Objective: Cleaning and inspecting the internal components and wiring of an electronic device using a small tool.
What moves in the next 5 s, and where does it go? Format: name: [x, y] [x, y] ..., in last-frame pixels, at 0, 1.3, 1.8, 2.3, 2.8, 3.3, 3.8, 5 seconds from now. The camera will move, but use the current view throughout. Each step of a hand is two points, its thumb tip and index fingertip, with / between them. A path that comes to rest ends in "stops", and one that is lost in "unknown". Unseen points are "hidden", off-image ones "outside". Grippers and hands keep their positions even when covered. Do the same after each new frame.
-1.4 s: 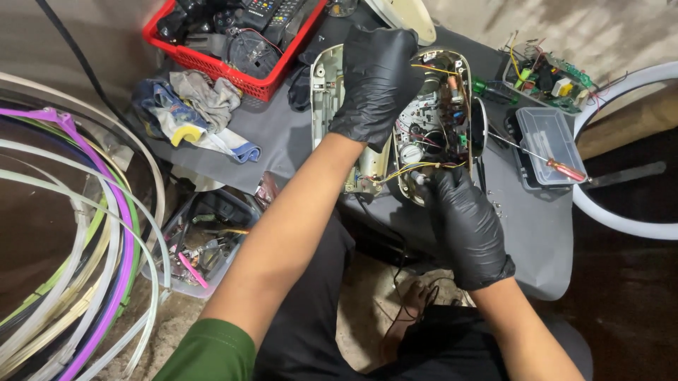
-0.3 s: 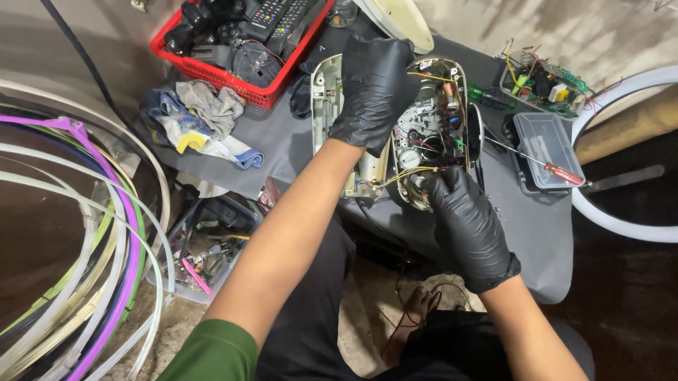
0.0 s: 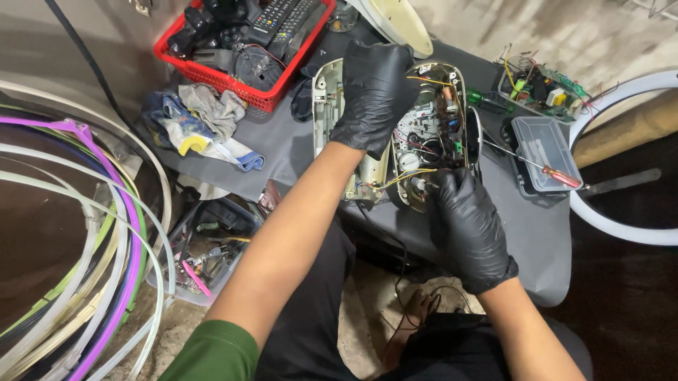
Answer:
right hand: [434, 193]/[434, 182] [431, 195]/[423, 190] [420, 194]/[427, 187] [432, 196]/[417, 181] [437, 198]/[417, 180] [424, 195]/[429, 188] [415, 192]/[422, 182] [414, 195]/[421, 201]

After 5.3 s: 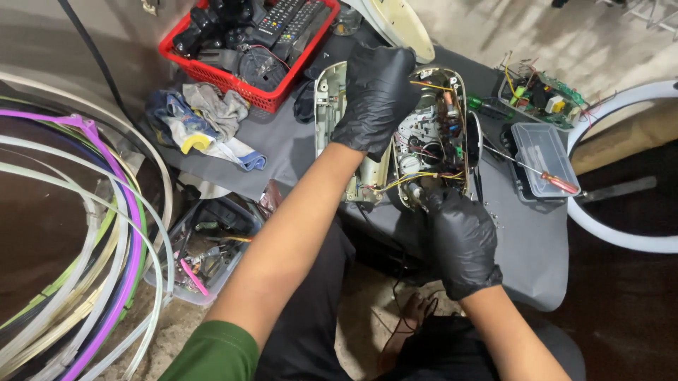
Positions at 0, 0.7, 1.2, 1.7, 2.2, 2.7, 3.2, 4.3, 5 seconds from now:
small black and white screwdriver: hidden hidden hidden hidden hidden [439, 198] [473, 200] [494, 140] [493, 146]
left hand: [401, 80]/[407, 87] [392, 81]/[398, 89] [397, 84]/[403, 90] [397, 81]/[405, 87] [399, 84]/[404, 85] [398, 80]/[406, 83] [391, 77]/[399, 89] [361, 59]/[358, 71] [430, 102]/[420, 91]
right hand: [437, 205]/[427, 183] [428, 208]/[429, 201] [412, 201]/[424, 206] [415, 216]/[423, 180] [417, 197]/[422, 203] [437, 201]/[435, 196] [480, 212]/[477, 193] [466, 172]/[477, 163] [470, 170]/[477, 174]

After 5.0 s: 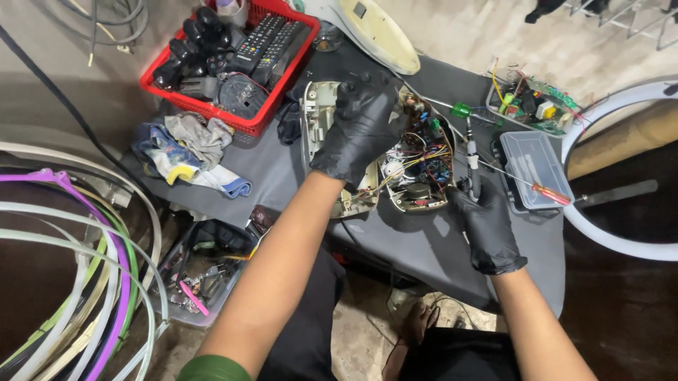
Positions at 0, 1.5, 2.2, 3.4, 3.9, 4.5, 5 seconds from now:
small black and white screwdriver: [472, 161] [512, 218] [497, 204] [507, 214] stops
left hand: [407, 119]/[397, 108] [480, 219]/[487, 223] [456, 258]/[446, 230] [471, 239]/[473, 216] [484, 223]/[475, 215] [498, 218]/[480, 214] [494, 217]/[473, 213]
right hand: [453, 185]/[461, 189] [502, 235]/[511, 231] [469, 224]/[477, 226] [507, 223]/[511, 218] [501, 240]/[501, 227] [495, 232]/[495, 223] [494, 232]/[494, 222]

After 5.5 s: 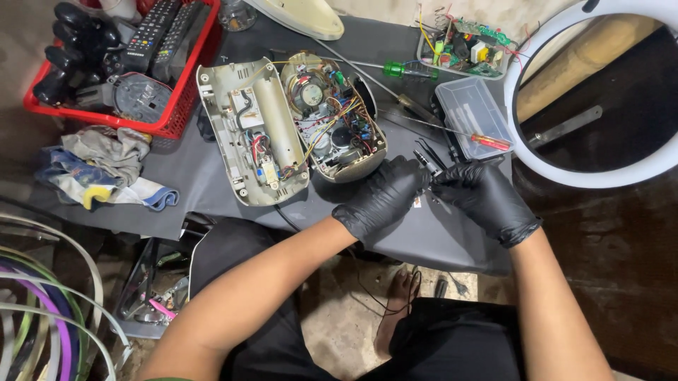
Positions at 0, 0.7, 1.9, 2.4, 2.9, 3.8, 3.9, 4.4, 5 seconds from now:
small black and white screwdriver: [435, 174] [435, 174] [435, 174] [435, 174] [435, 174] [453, 170] [463, 172] [476, 184] [475, 184]
left hand: [428, 181]/[417, 181] [422, 179]/[417, 183] [413, 198]/[411, 188] [425, 203]/[413, 188] [441, 174]/[423, 177] [420, 176]/[425, 175] [415, 173]/[425, 172] [423, 163]/[424, 168] [421, 166]/[422, 172]
right hand: [429, 198]/[425, 184] [432, 201]/[427, 187] [445, 195]/[440, 182] [444, 199]/[443, 193] [442, 194]/[442, 188] [445, 188]/[454, 171] [459, 190]/[470, 176] [478, 201]/[476, 192] [475, 198]/[469, 174]

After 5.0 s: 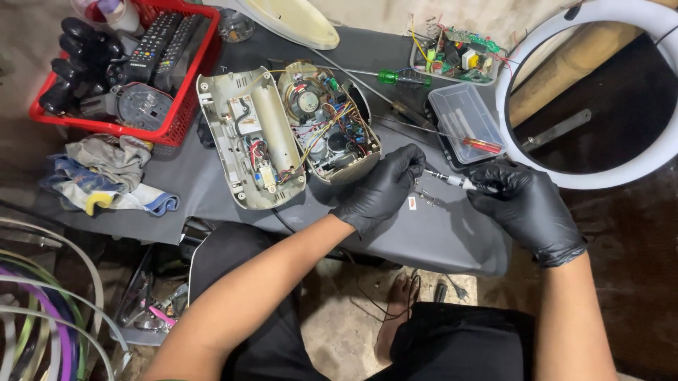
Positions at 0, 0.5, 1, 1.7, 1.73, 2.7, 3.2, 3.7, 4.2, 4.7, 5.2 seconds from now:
radio front half with circuit board and speakers: [328, 124] [328, 124] [328, 124] [328, 124] [328, 124] [328, 124] [328, 124] [328, 124] [331, 130] [323, 134] [322, 137]
beige plastic radio back casing: [251, 138] [251, 138] [251, 138] [251, 138] [251, 138] [251, 138] [251, 138] [249, 143] [243, 142] [230, 143] [229, 145]
small black and white screwdriver: [466, 184] [468, 180] [469, 180] [454, 162] [449, 160] [393, 119] [385, 120] stops
left hand: [415, 169]/[417, 175] [418, 166]/[419, 173] [415, 166]/[431, 153] [380, 187]/[386, 194] [370, 177]/[375, 184] [291, 85]/[280, 63] [203, 55]/[179, 20] [215, 75]/[226, 60] [221, 88]/[229, 54] [206, 91]/[222, 58] [202, 102]/[216, 58]
right hand: [468, 199]/[462, 176] [470, 189]/[465, 173] [470, 193]/[468, 177] [455, 176]/[458, 167] [450, 174]/[454, 166] [389, 130]/[393, 122] [384, 131]/[385, 128] [381, 135]/[384, 127] [386, 131]/[390, 121] [384, 131]/[387, 123] [380, 130]/[389, 127]

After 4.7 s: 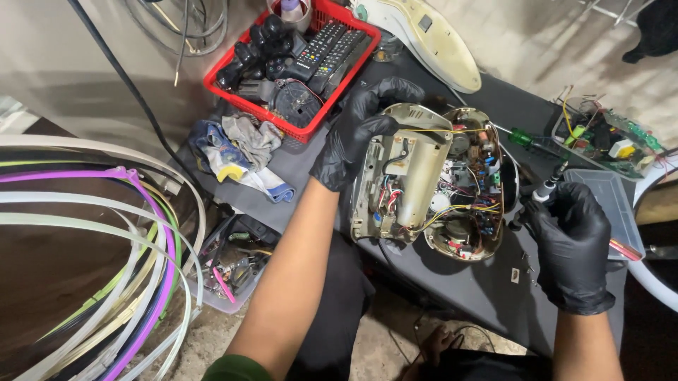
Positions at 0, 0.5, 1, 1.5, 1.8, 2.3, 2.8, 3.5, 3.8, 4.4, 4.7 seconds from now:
beige plastic radio back casing: [400, 176] [401, 178] [404, 179] [404, 180] [408, 183] [412, 187] [410, 189] [416, 190] stops
small black and white screwdriver: [541, 194] [542, 194] [554, 188] [502, 199] [502, 202] [487, 197] [466, 200] [460, 198] [459, 199] [465, 201] [465, 201]
left hand: [401, 125]/[420, 97] [392, 133]/[419, 98] [397, 139]/[429, 103] [400, 136]/[431, 101] [404, 137]/[434, 105] [424, 125]/[442, 109] [427, 132]/[437, 112] [449, 137]/[448, 114] [448, 138]/[448, 118] [443, 141]/[452, 124] [443, 141]/[452, 124]
right hand: [532, 203]/[542, 198] [529, 201]/[544, 203] [545, 200]/[559, 197] [504, 210]/[516, 201] [500, 216]/[512, 200] [496, 214]/[504, 201] [478, 217]/[480, 206] [463, 213]/[477, 203] [461, 209]/[470, 205] [471, 216]/[477, 208] [474, 215]/[475, 219]

